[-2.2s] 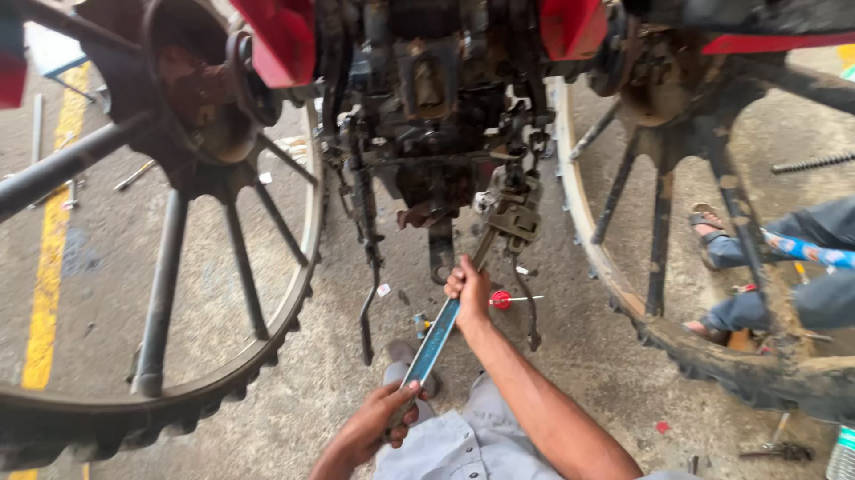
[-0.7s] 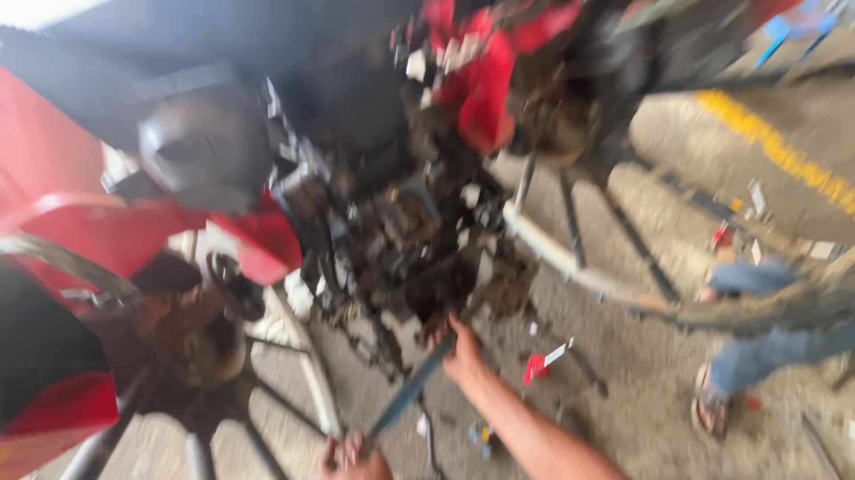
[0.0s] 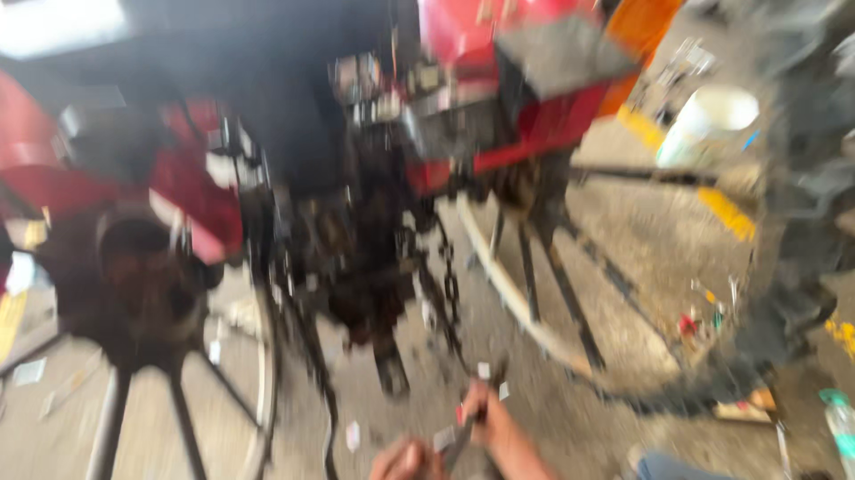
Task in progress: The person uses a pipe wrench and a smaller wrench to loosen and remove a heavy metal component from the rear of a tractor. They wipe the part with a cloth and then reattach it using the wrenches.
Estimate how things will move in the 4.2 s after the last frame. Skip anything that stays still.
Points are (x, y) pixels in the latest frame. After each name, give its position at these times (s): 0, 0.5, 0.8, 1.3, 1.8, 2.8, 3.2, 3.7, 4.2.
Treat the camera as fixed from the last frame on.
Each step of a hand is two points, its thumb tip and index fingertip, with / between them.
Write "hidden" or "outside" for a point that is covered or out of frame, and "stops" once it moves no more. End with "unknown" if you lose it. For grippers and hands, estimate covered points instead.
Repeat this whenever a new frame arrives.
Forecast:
large pipe wrench with blue handle: (470, 424) (576, 371) (551, 317) (507, 276) (496, 266) (485, 262) (486, 257) (513, 254) (514, 263)
left hand: (416, 414)/(432, 416) outside (415, 458)/(411, 454) (392, 332)/(399, 325) (391, 312)/(406, 301) (396, 316)/(406, 305) (393, 312)/(401, 299) (402, 307)/(410, 301) (402, 306)/(419, 300)
right hand: (474, 377)/(477, 399) (530, 344)/(539, 346) (527, 322)/(543, 321) (505, 289)/(512, 284) (495, 278)/(490, 266) (494, 269)/(495, 261) (490, 269)/(484, 258) (500, 270)/(499, 262) (488, 284)/(493, 274)

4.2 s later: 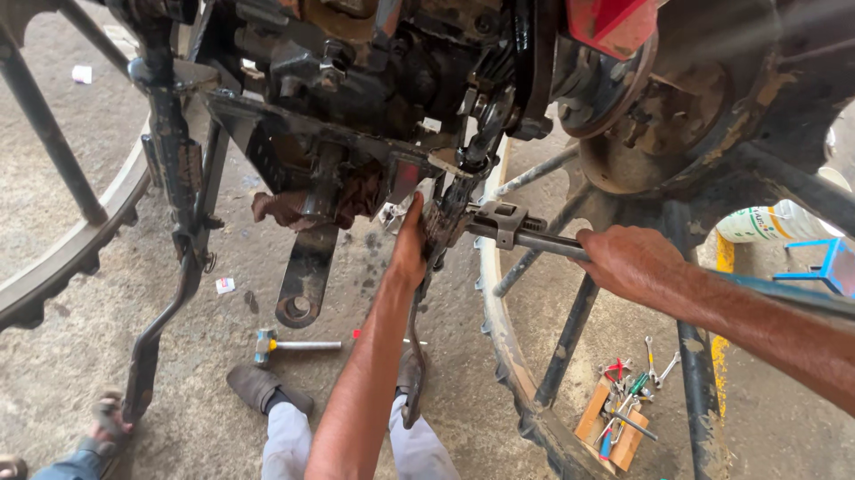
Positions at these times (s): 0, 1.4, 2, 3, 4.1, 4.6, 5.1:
large pipe wrench with blue handle: (628, 260) (583, 166) (585, 166) (553, 113) (535, 107) (549, 104) (569, 137)
left hand: (417, 197)/(439, 200) (402, 198)/(442, 199) (388, 197)/(420, 181) (375, 214)/(397, 192) (370, 210)/(386, 202) (383, 211)/(386, 205) (383, 203)/(400, 213)
right hand: (575, 265)/(589, 255) (587, 180)/(569, 155) (591, 178)/(575, 156) (552, 132)/(554, 113) (533, 124)/(513, 114) (543, 123)/(541, 126) (552, 155)/(536, 146)

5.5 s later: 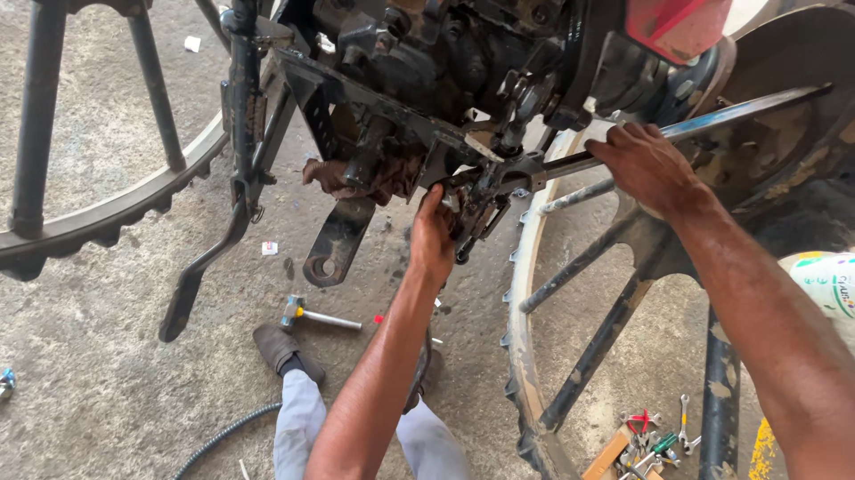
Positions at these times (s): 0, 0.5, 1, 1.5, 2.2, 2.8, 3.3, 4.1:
large pipe wrench with blue handle: (628, 144) (631, 168) (642, 175) (626, 155) (610, 145) (604, 156) (561, 365) outside
left hand: (437, 191)/(447, 196) (435, 185)/(444, 191) (546, 153)/(553, 111) (611, 110)/(617, 79) (602, 115)/(612, 88) (611, 110)/(624, 37) (283, 402)/(291, 374) outside/(305, 459)
right hand: (612, 163)/(589, 147) (611, 180)/(608, 171) (650, 181)/(646, 169) (648, 165)/(655, 161) (658, 137)/(663, 135) (656, 177)/(655, 182) (559, 406)/(570, 419) (356, 479)/outside

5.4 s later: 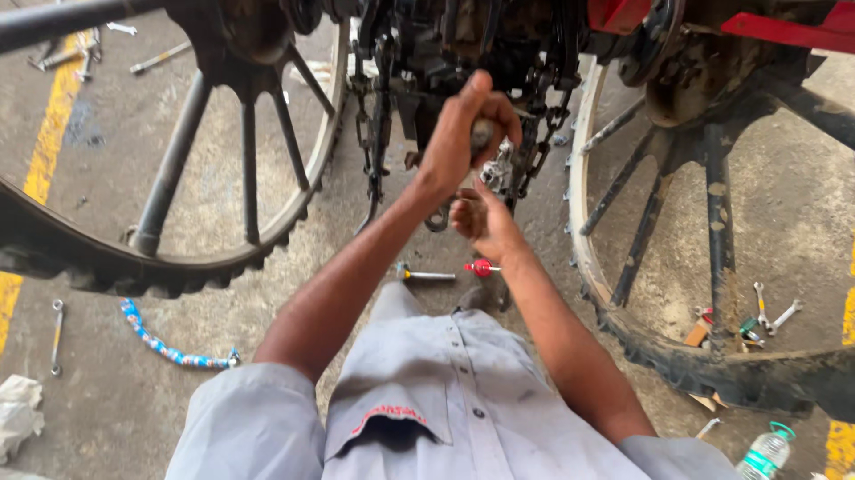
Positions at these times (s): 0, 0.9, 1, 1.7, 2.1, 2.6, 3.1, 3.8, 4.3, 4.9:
large pipe wrench with blue handle: (470, 167) (421, 148) (425, 155) (422, 148) (411, 144) (452, 216) (462, 309) (511, 329) (583, 350) (573, 352)
left hand: (473, 83)/(508, 143) (427, 71)/(470, 131) (437, 76)/(475, 133) (418, 69)/(461, 103) (402, 66)/(450, 100) (454, 164)/(469, 203) (407, 217)/(417, 220) (475, 243)/(490, 244) (524, 262)/(544, 270) (521, 253)/(544, 267)
right hand: (482, 186)/(468, 201) (526, 297)/(520, 300) (526, 292)/(522, 295) (529, 278)/(525, 282) (522, 270)/(518, 275) (461, 210)/(447, 218) (457, 267)/(454, 272) (490, 354)/(500, 366) (572, 379)/(580, 390) (565, 378)/(570, 391)

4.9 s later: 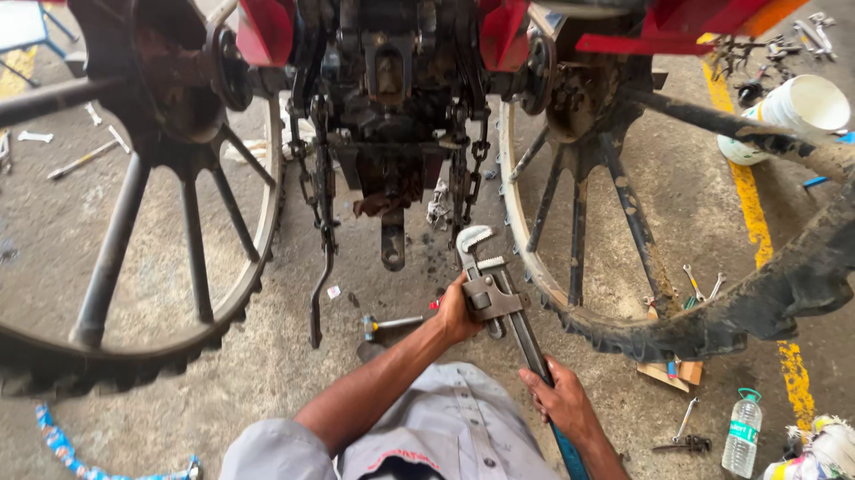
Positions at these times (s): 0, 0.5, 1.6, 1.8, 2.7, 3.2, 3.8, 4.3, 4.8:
large pipe wrench with blue handle: (529, 349) (489, 294) (481, 258) (464, 268) (351, 231) (355, 208) (350, 205) (352, 197) (359, 227)
left hand: (468, 270)/(490, 279) (456, 237)/(488, 246) (537, 330)/(546, 339) (494, 325)/(504, 343) (311, 242)/(318, 259) (204, 217)/(222, 214) (183, 197)/(206, 194) (194, 192)/(210, 190) (236, 241)/(248, 246)
right hand: (523, 372)/(532, 385) (481, 298)/(483, 321) (449, 245)/(468, 240) (436, 247)/(455, 243) (368, 212)/(367, 221) (362, 196)/(361, 199) (283, 211)/(279, 219) (325, 193)/(319, 200) (367, 219)/(361, 221)

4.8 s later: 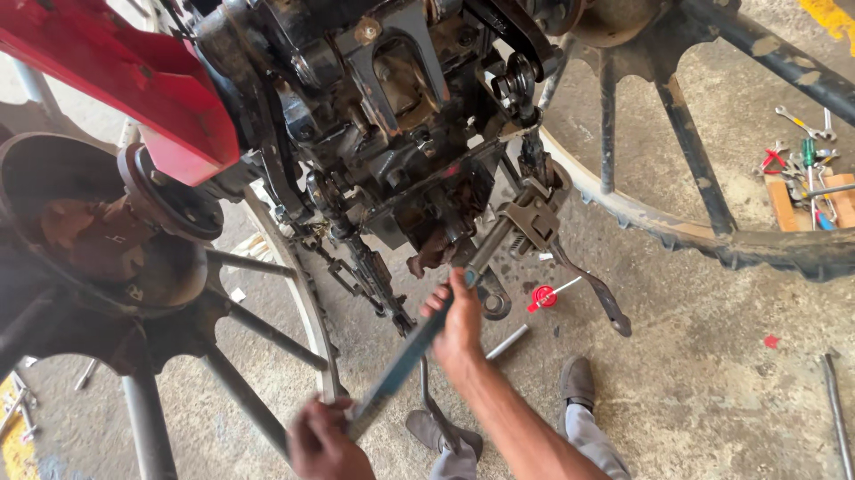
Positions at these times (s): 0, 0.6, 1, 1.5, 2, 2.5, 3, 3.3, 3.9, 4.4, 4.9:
large pipe wrench with blue handle: (457, 291) (615, 292) (669, 232) (691, 197) (687, 144) (685, 172) (653, 238) (612, 265) (497, 291) (481, 294) (548, 277)
left hand: (316, 412)/(332, 403) (603, 434)/(602, 434) (579, 208)/(578, 208) (623, 151)/(630, 143) (623, 131)/(610, 123) (629, 145)/(618, 134) (600, 179)/(613, 167) (573, 192)/(598, 184) (517, 212)/(545, 227) (532, 233)/(514, 255) (575, 222)/(557, 246)
right hand: (459, 273)/(451, 279) (593, 298)/(605, 307) (671, 259)/(688, 256) (692, 224)/(709, 221) (703, 168)/(716, 162) (705, 197)/(708, 194) (663, 274)/(669, 262) (607, 303)/(609, 283) (461, 357)/(464, 381) (439, 346)/(439, 360) (603, 271)/(575, 279)

